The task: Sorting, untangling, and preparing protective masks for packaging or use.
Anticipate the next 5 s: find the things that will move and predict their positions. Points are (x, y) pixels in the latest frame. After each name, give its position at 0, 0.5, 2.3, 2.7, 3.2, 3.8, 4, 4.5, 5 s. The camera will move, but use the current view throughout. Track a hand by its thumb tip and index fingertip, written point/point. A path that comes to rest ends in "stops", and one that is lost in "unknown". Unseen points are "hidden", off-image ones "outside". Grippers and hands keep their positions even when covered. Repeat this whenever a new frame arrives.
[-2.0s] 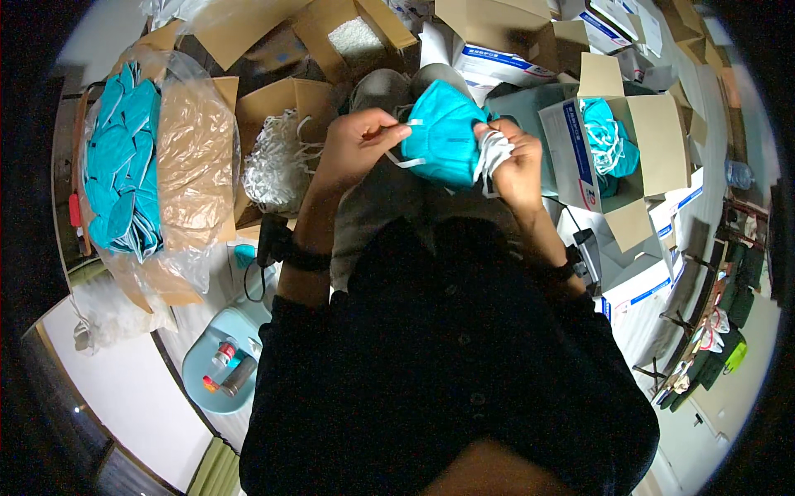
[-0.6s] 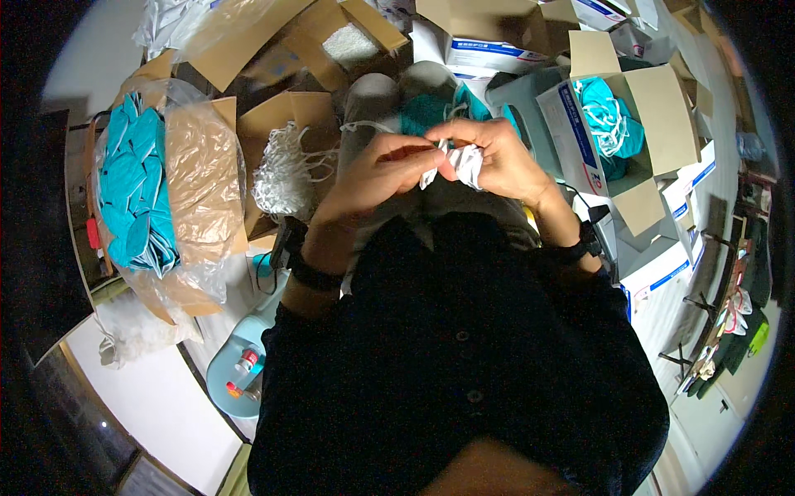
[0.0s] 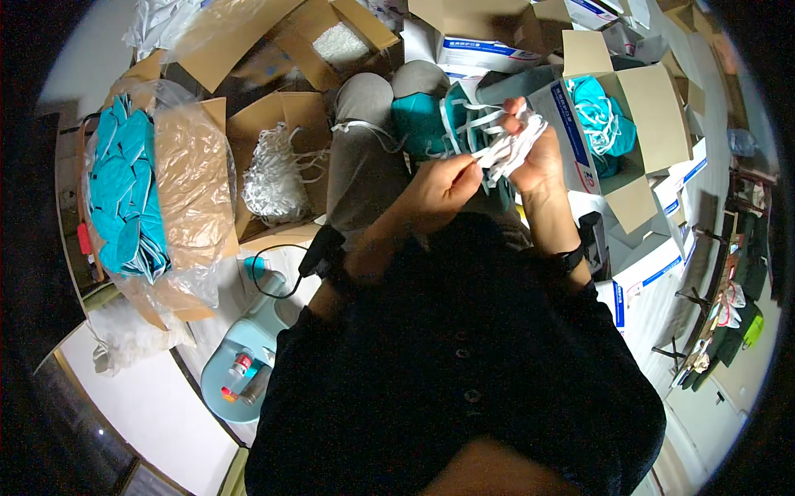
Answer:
bunch of teal masks with white straps: (487, 136) (488, 136) (526, 146) (521, 147) (517, 142) (505, 133) (509, 132) (461, 134) (464, 130)
teal folded mask: (417, 122) (417, 122) (474, 94) (471, 93) (465, 85) (455, 101) (435, 109) (409, 111) hidden
left hand: (477, 170)/(468, 181) (438, 184)/(444, 196) (438, 127)/(429, 127) (450, 143)/(448, 142) (450, 137)/(446, 136) (360, 134)/(380, 136) (373, 118)/(406, 134) (421, 152)/(424, 165) (456, 145)/(454, 165)
right hand: (522, 106)/(517, 102) (549, 102)/(528, 106) (516, 96)/(525, 123) (512, 89)/(525, 117) (502, 84)/(511, 108) (491, 102)/(492, 113) (527, 105)/(527, 117) (430, 153)/(415, 130) (477, 100)/(466, 104)

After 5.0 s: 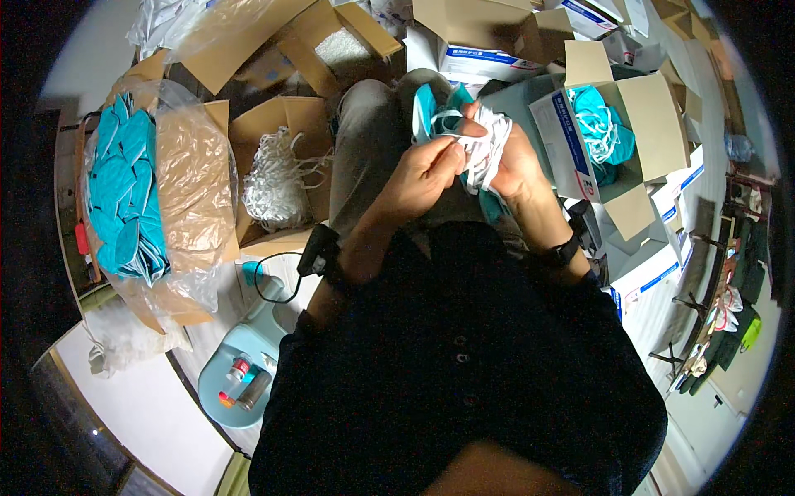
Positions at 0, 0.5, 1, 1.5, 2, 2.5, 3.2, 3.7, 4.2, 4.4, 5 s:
bunch of teal masks with white straps: (470, 139) (474, 120) (442, 124) (461, 117) (444, 120) (401, 180) (405, 191) (408, 213) stops
teal folded mask: hidden hidden hidden hidden hidden (445, 156) (447, 165) (395, 103) (418, 106) (419, 111) (374, 119)
left hand: (461, 153)/(459, 173) (424, 210)/(423, 228) (399, 164)/(422, 185) (404, 156)/(419, 162) (378, 154)/(389, 159) (326, 113)/(330, 117) (421, 120)/(401, 121) (364, 107)/(354, 109) (410, 132)/(404, 129) (406, 137)/(404, 137) (373, 135)/(367, 125)
right hand: (482, 109)/(473, 113) (512, 72)/(509, 70) (478, 78)/(454, 85) (496, 68)/(478, 75) (484, 81)/(463, 87) (399, 250)/(376, 234) (417, 269)/(378, 249) (416, 189)/(406, 164) (420, 153)/(423, 149) (416, 157)/(422, 154) (421, 146)/(425, 145)

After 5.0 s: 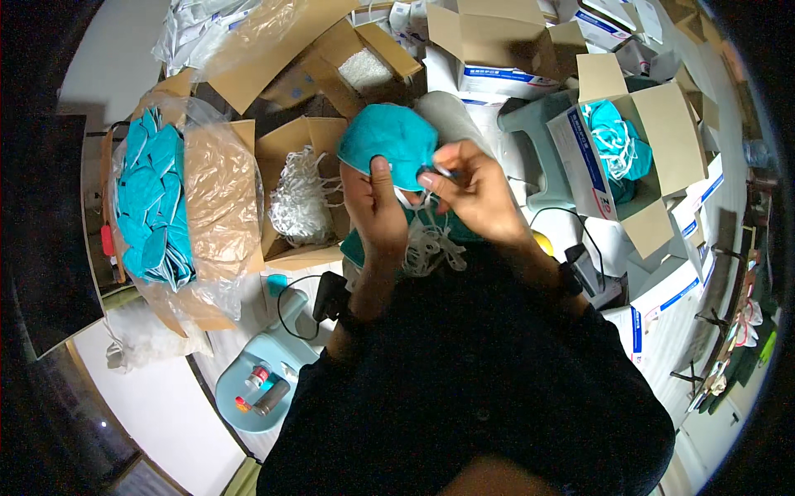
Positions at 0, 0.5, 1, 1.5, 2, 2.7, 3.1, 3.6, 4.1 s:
teal folded mask: (389, 144) (398, 171) (416, 154) (410, 164) (390, 144) (329, 150) (336, 225) (382, 261) (414, 250)
teal folded mask: hidden hidden hidden hidden hidden (439, 200) (442, 196) (453, 172) (406, 149)
left hand: (388, 160)/(382, 150) (394, 181)/(388, 164) (412, 179)/(402, 167) (388, 181)/(376, 202) (372, 165)/(369, 184) (309, 168)/(310, 166) (327, 176)/(343, 178) (404, 191)/(403, 191) (410, 180)/(403, 187)
right hand: (434, 169)/(438, 168) (469, 145)/(469, 147) (423, 182)/(416, 179) (480, 138)/(475, 140) (424, 173)/(429, 172) (444, 154)/(443, 151) (474, 202)/(490, 196) (488, 156)/(488, 157) (421, 199)/(433, 185)

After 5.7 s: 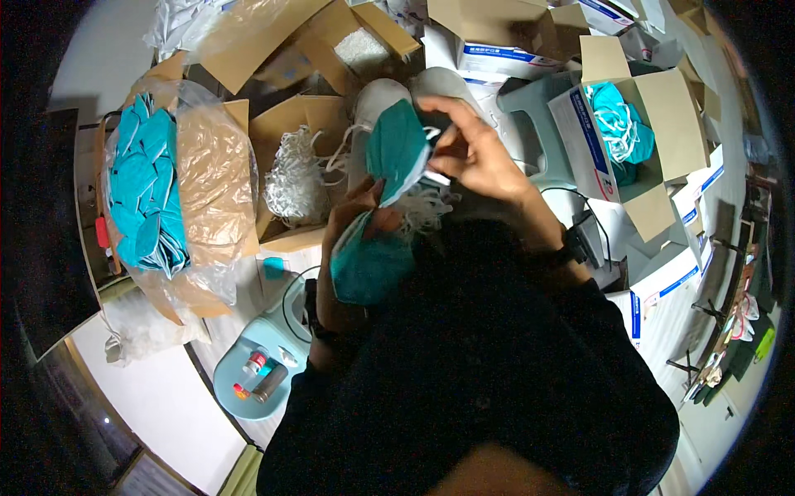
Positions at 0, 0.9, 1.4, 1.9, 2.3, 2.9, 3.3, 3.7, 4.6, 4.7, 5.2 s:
teal folded mask: (370, 263) (407, 245) (415, 246) (369, 251) (384, 242) (323, 223) (371, 227) (383, 229) (374, 228) (375, 226) (406, 222)
teal folded mask: (397, 149) (415, 140) (416, 163) (348, 165) (353, 150) (314, 200) hidden hidden hidden hidden hidden
teal folded mask: hidden hidden hidden hidden hidden (393, 161) (393, 142) (394, 143) (357, 133) (351, 132) (355, 139)
left hand: (362, 196)/(383, 181) (407, 168)/(399, 164) (399, 180)/(392, 181) (338, 188)/(342, 189) (333, 179)/(334, 183) (285, 175)/(303, 179) (380, 167)/(372, 162) (392, 179)/(385, 174) (341, 170)/(346, 175) (343, 165)/(347, 170) (384, 162)/(370, 148)
right hand: (440, 154)/(435, 118) (426, 144)/(430, 126) (433, 135)/(439, 132) (437, 136)/(431, 124) (401, 200)/(399, 190) (392, 147)/(412, 146) (398, 168)/(401, 167) (395, 159)/(398, 160) (430, 124)/(435, 120) (412, 144)/(421, 138) (395, 181)/(403, 159)

